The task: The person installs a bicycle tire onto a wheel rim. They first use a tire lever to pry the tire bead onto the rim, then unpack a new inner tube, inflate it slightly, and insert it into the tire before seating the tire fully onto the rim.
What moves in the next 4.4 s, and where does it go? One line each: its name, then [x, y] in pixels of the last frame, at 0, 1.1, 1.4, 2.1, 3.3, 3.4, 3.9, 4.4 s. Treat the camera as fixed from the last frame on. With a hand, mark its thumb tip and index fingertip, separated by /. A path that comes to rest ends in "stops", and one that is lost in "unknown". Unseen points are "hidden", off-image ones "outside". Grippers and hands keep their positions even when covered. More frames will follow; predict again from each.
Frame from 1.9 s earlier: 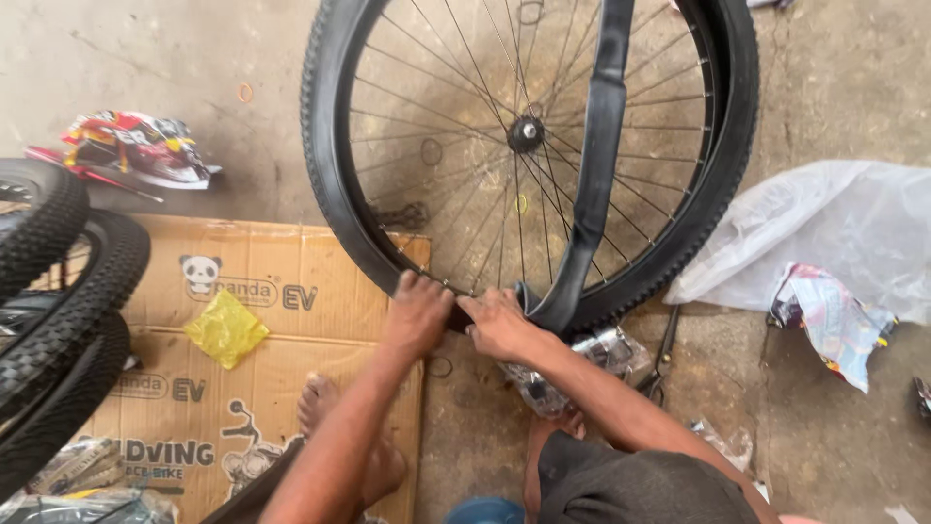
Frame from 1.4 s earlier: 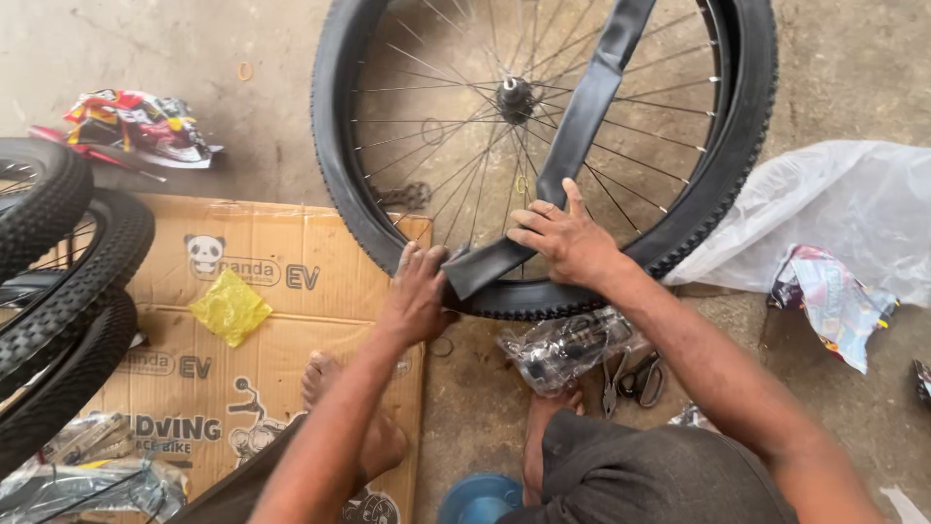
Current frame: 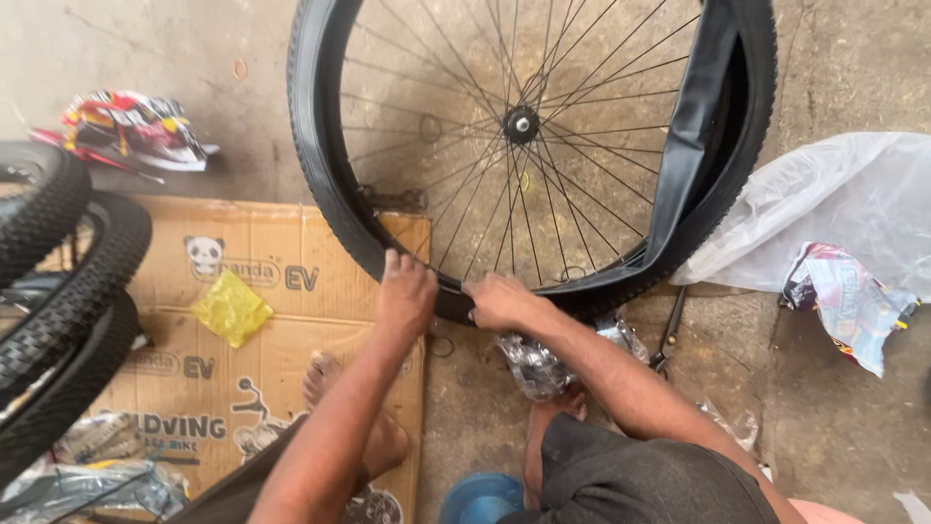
black rubber inner tube: [684, 153] [662, 182] [661, 175] [628, 251] [605, 279] [604, 281] hidden hidden
left hand: [424, 287]/[421, 278] [433, 306]/[445, 288] [457, 302]/[456, 293] [461, 326]/[474, 294] [487, 334]/[495, 301] [490, 329]/[498, 301] [489, 319]/[497, 303] [513, 317]/[500, 299]
right hand: [475, 318]/[473, 297] [495, 299]/[479, 299] [495, 316]/[494, 307] [519, 302]/[505, 293] [517, 331]/[519, 299] [513, 328]/[519, 300] [533, 318]/[520, 301] [542, 322]/[527, 303]

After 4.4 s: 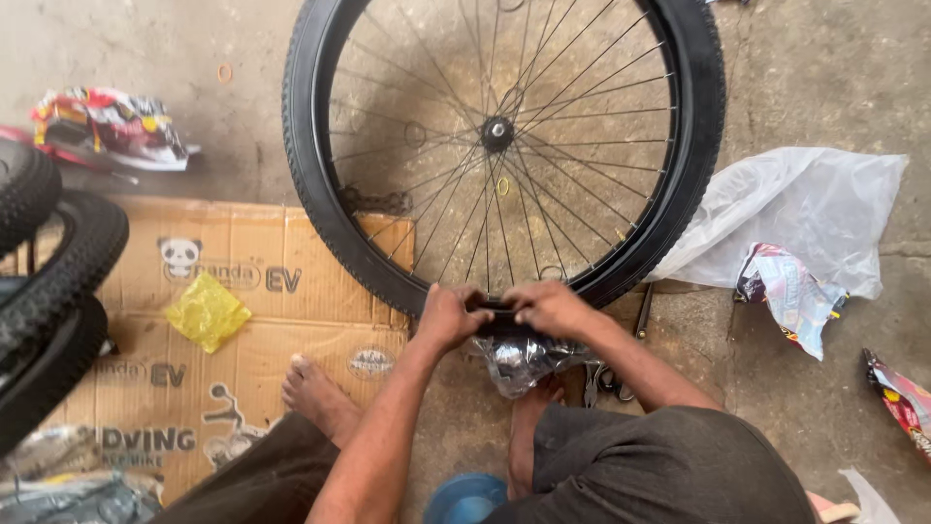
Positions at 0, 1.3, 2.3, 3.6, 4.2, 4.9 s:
spoked bicycle wheel with black tire: [498, 135] [510, 119] [520, 124] [541, 114] stops
left hand: [492, 318]/[480, 301] [396, 241]/[391, 247] [384, 238]/[383, 232] [368, 191]/[380, 194] [388, 167]/[342, 168] [351, 137]/[337, 155]
right hand: [520, 322]/[504, 304] [425, 236]/[424, 226] [512, 305]/[489, 299] [504, 307]/[499, 298] [520, 312]/[524, 293] [522, 309]/[528, 292]

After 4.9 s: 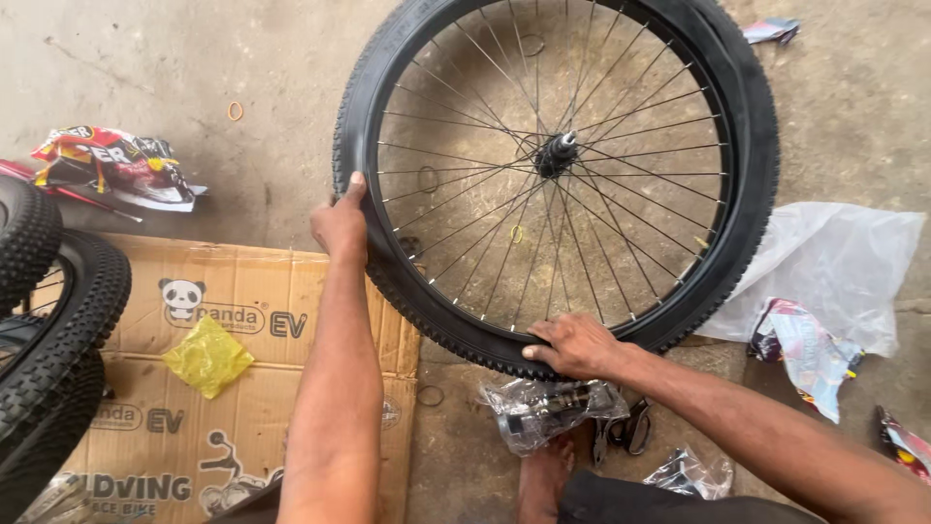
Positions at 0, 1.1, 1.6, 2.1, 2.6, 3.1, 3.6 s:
left hand: [363, 174]/[346, 189] [439, 259]/[373, 259] [421, 239]/[386, 222] [391, 224]/[366, 214] [424, 258]/[409, 254] [435, 269]/[408, 262] [389, 224]/[392, 226]
right hand: [532, 354]/[538, 334] [466, 320]/[453, 304] [437, 279]/[439, 293] [413, 264]/[425, 245] [487, 323]/[470, 309] [447, 296]/[453, 298] [431, 292]/[446, 285]

